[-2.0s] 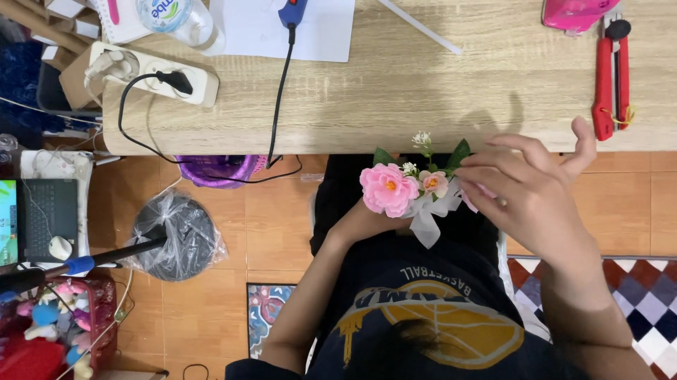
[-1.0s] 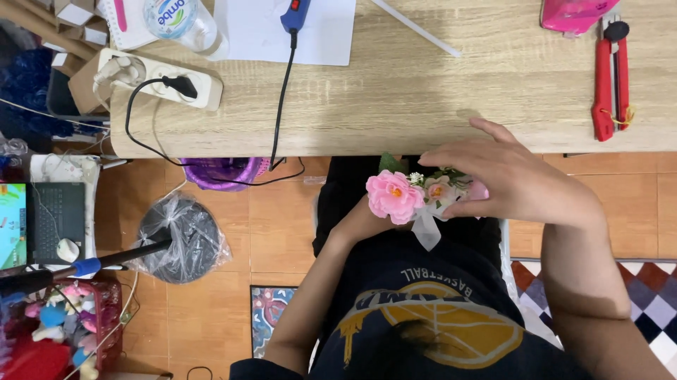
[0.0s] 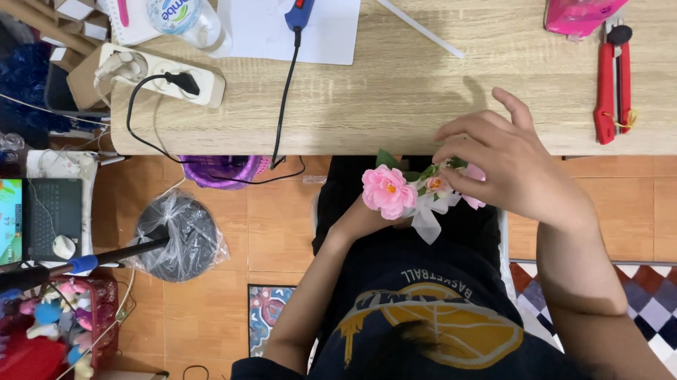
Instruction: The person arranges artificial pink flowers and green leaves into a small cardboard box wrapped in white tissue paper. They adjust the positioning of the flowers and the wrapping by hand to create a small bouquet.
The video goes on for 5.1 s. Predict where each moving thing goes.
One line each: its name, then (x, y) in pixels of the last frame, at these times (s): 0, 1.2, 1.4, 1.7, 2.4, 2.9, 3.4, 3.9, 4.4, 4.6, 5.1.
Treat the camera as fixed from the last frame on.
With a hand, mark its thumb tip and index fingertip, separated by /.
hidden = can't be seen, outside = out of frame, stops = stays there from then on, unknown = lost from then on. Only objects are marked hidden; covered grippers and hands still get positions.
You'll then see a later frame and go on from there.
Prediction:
small pink flower bouquet in cardboard box: (427, 198) (463, 144) (477, 123) (457, 128) (486, 138) (501, 133) (424, 116) (280, 129) (383, 123) (397, 125) (425, 129)
left hand: (429, 210)/(424, 173) (456, 201)/(431, 159) (464, 198)/(424, 134) (458, 199)/(433, 147) (458, 186)/(415, 149) (471, 187)/(428, 147) (429, 188)/(384, 147) (319, 190)/(264, 168) (388, 191)/(351, 153) (399, 193)/(364, 151) (419, 197)/(388, 151)
right hand: (437, 174)/(438, 164) (439, 223)/(476, 182) (442, 208)/(475, 157) (445, 218)/(458, 163) (588, 130)/(628, 99) (563, 125)/(610, 105) (561, 132)/(584, 116) (368, 16)/(359, 9) (460, 88)/(466, 59) (506, 92)/(497, 58) (541, 101)/(539, 69)

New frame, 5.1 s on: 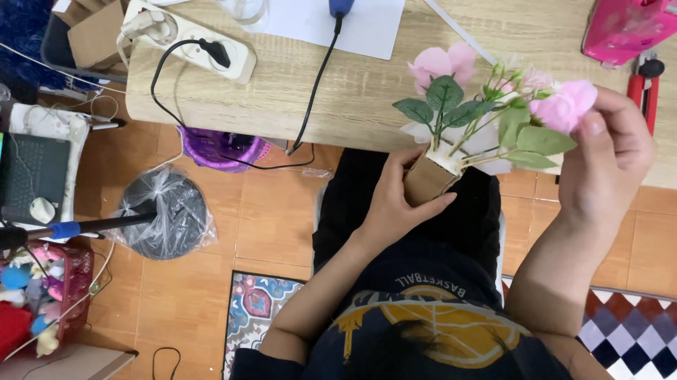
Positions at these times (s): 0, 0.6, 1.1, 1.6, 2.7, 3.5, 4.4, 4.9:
small pink flower bouquet in cardboard box: (465, 132) (488, 138) (488, 137) (482, 133) (458, 176) (461, 176) (444, 187) (452, 180)
left hand: (450, 200)/(422, 150) (462, 191)/(425, 148) (464, 190)/(426, 149) (472, 200)/(440, 150) (440, 156)/(409, 98) (462, 209)/(411, 165) (438, 179)/(435, 159) (458, 206)/(436, 165)
right hand: (592, 118)/(589, 87) (511, 172)/(502, 160) (547, 181)/(553, 164) (545, 188)/(523, 194) (416, 214)/(462, 192) (418, 219)/(465, 183) (451, 201)/(472, 196) (441, 207)/(462, 182)

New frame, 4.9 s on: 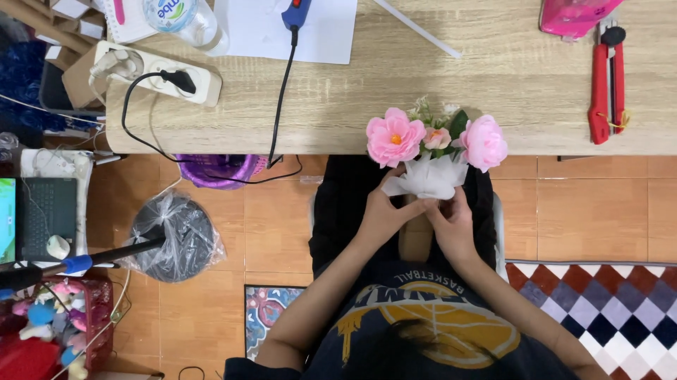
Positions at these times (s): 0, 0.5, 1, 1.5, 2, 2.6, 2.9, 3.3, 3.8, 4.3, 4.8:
small pink flower bouquet in cardboard box: (429, 174) (478, 104) (493, 18) (498, 19) (491, 71) (459, 93) (454, 103) (463, 102) (464, 102) (472, 100) (472, 99)
left hand: (432, 201)/(410, 162) (468, 174)/(425, 100) (493, 70)/(468, 48) (458, 77)/(447, 50) (443, 97)/(443, 61) (451, 143)/(445, 93) (453, 147)/(448, 104) (451, 153)/(448, 106) (452, 156)/(447, 110) (460, 156)/(447, 99) (459, 156)/(451, 100)
right hand: (425, 202)/(444, 174) (454, 183)/(476, 147) (499, 106)/(519, 71) (486, 114)/(499, 81) (442, 170)/(480, 145) (543, 91)/(543, 85) (484, 36)/(486, 32) (512, 32)/(518, 38) (513, 61)/(513, 46) (562, 104)/(524, 77) (464, 129)/(473, 108)

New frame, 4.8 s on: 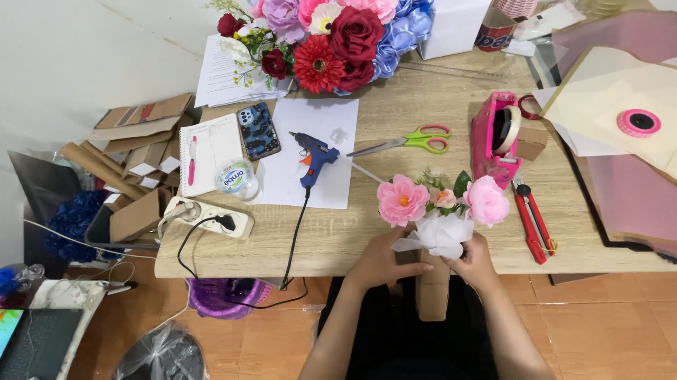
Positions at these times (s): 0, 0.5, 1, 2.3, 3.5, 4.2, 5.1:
small pink flower bouquet in cardboard box: (439, 230) (439, 233) (438, 240) (442, 182) stops
pink wrapping sheet with gold border: (633, 196) (633, 196) (633, 196) (633, 196) (634, 188) (609, 207) (611, 202)
left hand: (430, 270)/(419, 231) (431, 272)/(423, 232) (427, 267)/(418, 236) (559, 207)/(532, 214) (489, 205)/(478, 218) (442, 217)/(430, 232) (442, 219)/(430, 234)
right hand: (439, 252)/(443, 236) (438, 253)/(442, 237) (432, 261)/(441, 244) (650, 215)/outside (597, 222)/(594, 213) (560, 218)/(556, 201) (559, 217)/(557, 200)

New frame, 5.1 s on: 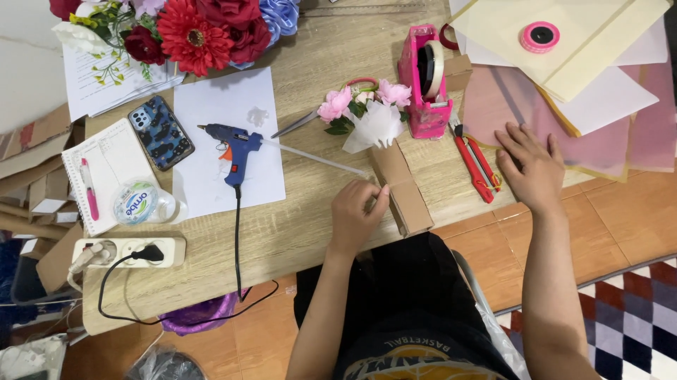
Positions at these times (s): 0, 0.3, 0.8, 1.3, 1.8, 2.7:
left hand: (386, 188)/(377, 207) (386, 187)/(377, 205) (387, 187)/(378, 206) (384, 192)/(371, 215) (360, 185)/(355, 180) (374, 199)/(369, 212)
right hand: (501, 151)/(496, 132) (500, 150)/(496, 132) (500, 150)/(495, 133) (504, 155)/(501, 132) (419, 196)/(425, 168) (384, 209)/(397, 170)

